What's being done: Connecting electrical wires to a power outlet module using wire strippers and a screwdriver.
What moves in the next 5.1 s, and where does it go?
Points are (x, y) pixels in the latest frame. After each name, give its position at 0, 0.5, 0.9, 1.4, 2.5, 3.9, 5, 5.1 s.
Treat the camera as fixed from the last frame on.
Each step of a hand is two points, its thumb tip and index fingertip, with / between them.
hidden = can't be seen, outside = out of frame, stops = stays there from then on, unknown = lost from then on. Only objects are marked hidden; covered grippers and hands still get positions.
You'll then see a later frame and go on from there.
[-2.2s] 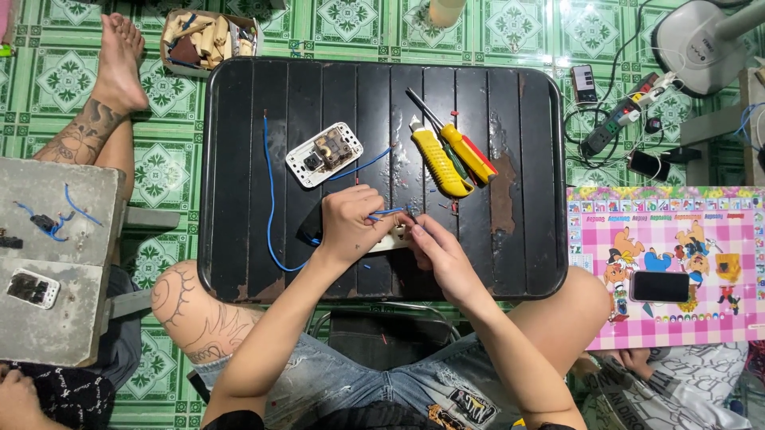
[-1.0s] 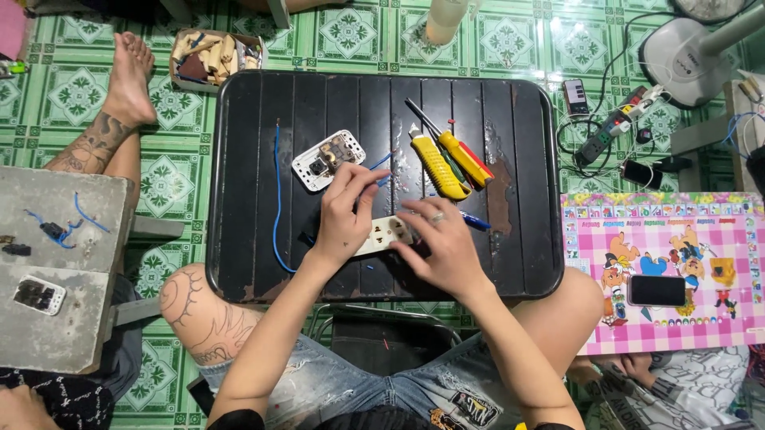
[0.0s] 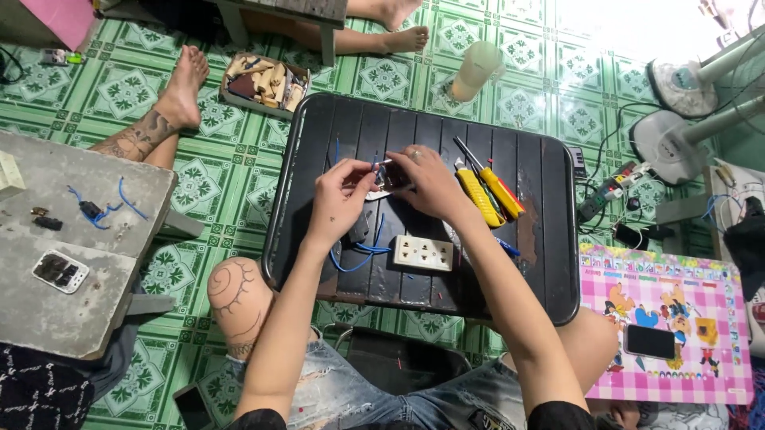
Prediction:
white switch plate module with exposed back: (387, 179) (463, 211) (472, 218) (469, 227) (495, 231) (469, 205) (476, 200) (474, 200)
blue outlet lead wires: (373, 171) (403, 185) (417, 186) (420, 191) (411, 176) (411, 176) (436, 199) (438, 201)
left hand: (372, 175)/(375, 170) (404, 185)/(410, 178) (417, 189)/(420, 188) (418, 190)/(420, 189) (428, 388)/(436, 406) (416, 185)/(404, 157) (432, 197)/(439, 195) (433, 198)/(441, 201)
right hand: (397, 193)/(390, 156) (454, 230)/(463, 197) (467, 237)/(468, 206) (462, 250)/(469, 212) (480, 254)/(497, 215) (472, 213)/(461, 209) (462, 217)/(488, 191) (459, 216)/(485, 192)

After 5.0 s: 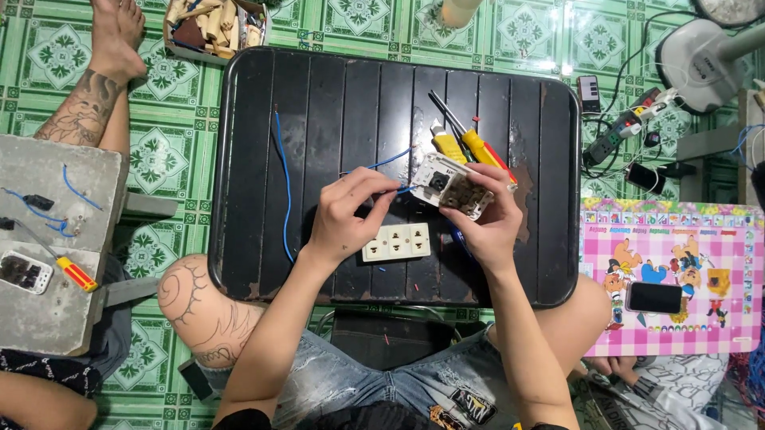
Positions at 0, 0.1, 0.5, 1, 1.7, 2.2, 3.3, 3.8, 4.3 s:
white switch plate module with exposed back: (451, 186) (449, 187) (444, 188) (442, 193) (438, 201) (410, 174) (411, 179) (407, 178) (391, 160)
blue outlet lead wires: (399, 191) (403, 193) (397, 213) (401, 215) (400, 219) hidden hidden hidden (374, 191)
left hand: (394, 188)/(403, 186) (396, 189)/(405, 194) (402, 192)/(407, 196) (394, 186)/(404, 193) (398, 191)/(405, 196) (395, 205)/(391, 174) (400, 201)/(399, 197) (395, 199)/(398, 198) (392, 186)/(394, 182)
right hand: (437, 204)/(468, 172) (434, 204)/(465, 173) (431, 206)/(458, 179) (426, 210)/(447, 183) (423, 221)/(446, 189) (409, 183)/(409, 129) (401, 177)/(418, 144) (401, 178)/(417, 143) (486, 236)/(498, 218)

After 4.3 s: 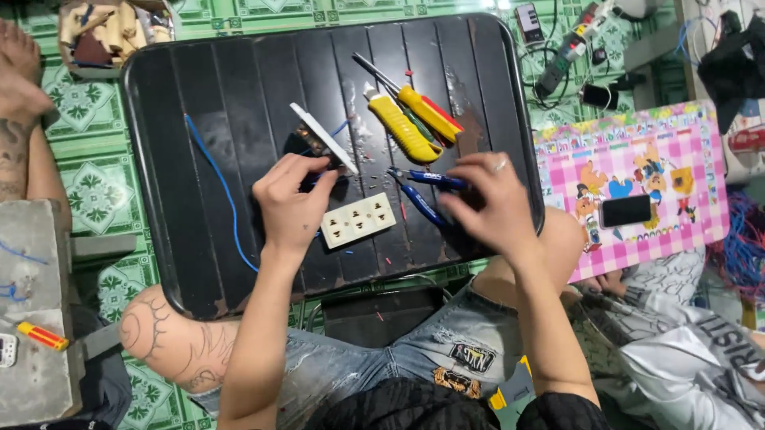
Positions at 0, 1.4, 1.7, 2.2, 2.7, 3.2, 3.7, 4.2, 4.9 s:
yellow and red screwdriver: (417, 104) (549, 135) (576, 151) (461, 169) (443, 175) (497, 158) (479, 165) stops
right hand: (442, 194)/(448, 174) (549, 127)/(572, 113) (539, 132)/(546, 134) (424, 168)/(419, 167) (408, 177)/(402, 172) (475, 156)/(479, 137) (479, 146)/(459, 137) (364, 178)/(362, 178) (356, 182)/(354, 178)

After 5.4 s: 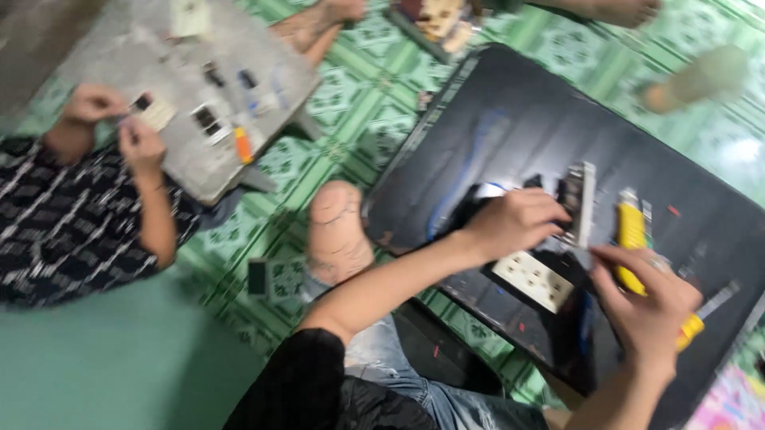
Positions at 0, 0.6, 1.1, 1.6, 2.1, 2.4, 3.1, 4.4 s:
right hand: (599, 253)/(594, 253) (573, 230)/(578, 226) (579, 232)/(574, 229) (583, 234)/(577, 226) (581, 231)/(576, 229) (577, 229)/(572, 230) (567, 222)/(567, 226) (577, 249)/(570, 233)

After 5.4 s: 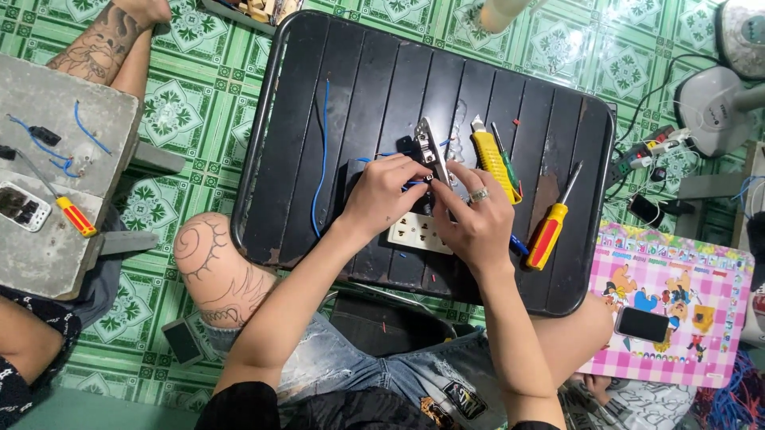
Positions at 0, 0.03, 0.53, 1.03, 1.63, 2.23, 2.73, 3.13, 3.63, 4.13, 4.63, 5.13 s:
small green screwdriver: (508, 165) (508, 165) (508, 165) (508, 165) (516, 170) (569, 173) (480, 196) (477, 198) (475, 201) stops
right hand: (442, 193)/(432, 182) (442, 193)/(432, 183) (448, 194)/(441, 185) (449, 197)/(443, 180) (522, 178)/(532, 170) (582, 177)/(588, 172) (485, 201)/(490, 185) (481, 201)/(482, 186) (478, 202)/(479, 188) (476, 203)/(477, 190) stops

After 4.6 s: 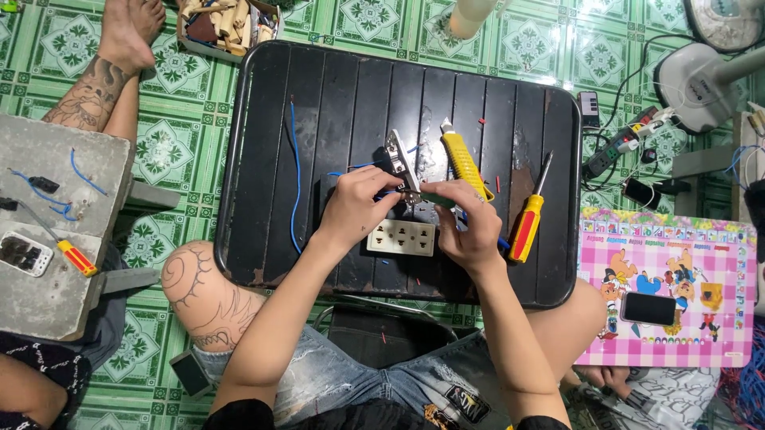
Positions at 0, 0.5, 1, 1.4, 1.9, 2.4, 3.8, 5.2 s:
small green screwdriver: (436, 199) (434, 201) (436, 198) (438, 194) (417, 190) stops
right hand: (434, 200)/(433, 187) (431, 201)/(429, 188) (436, 197)/(434, 184) (442, 195)/(440, 178) (423, 188)/(409, 177) (422, 186)/(410, 176) (424, 181)/(421, 171) (428, 181)/(430, 175)

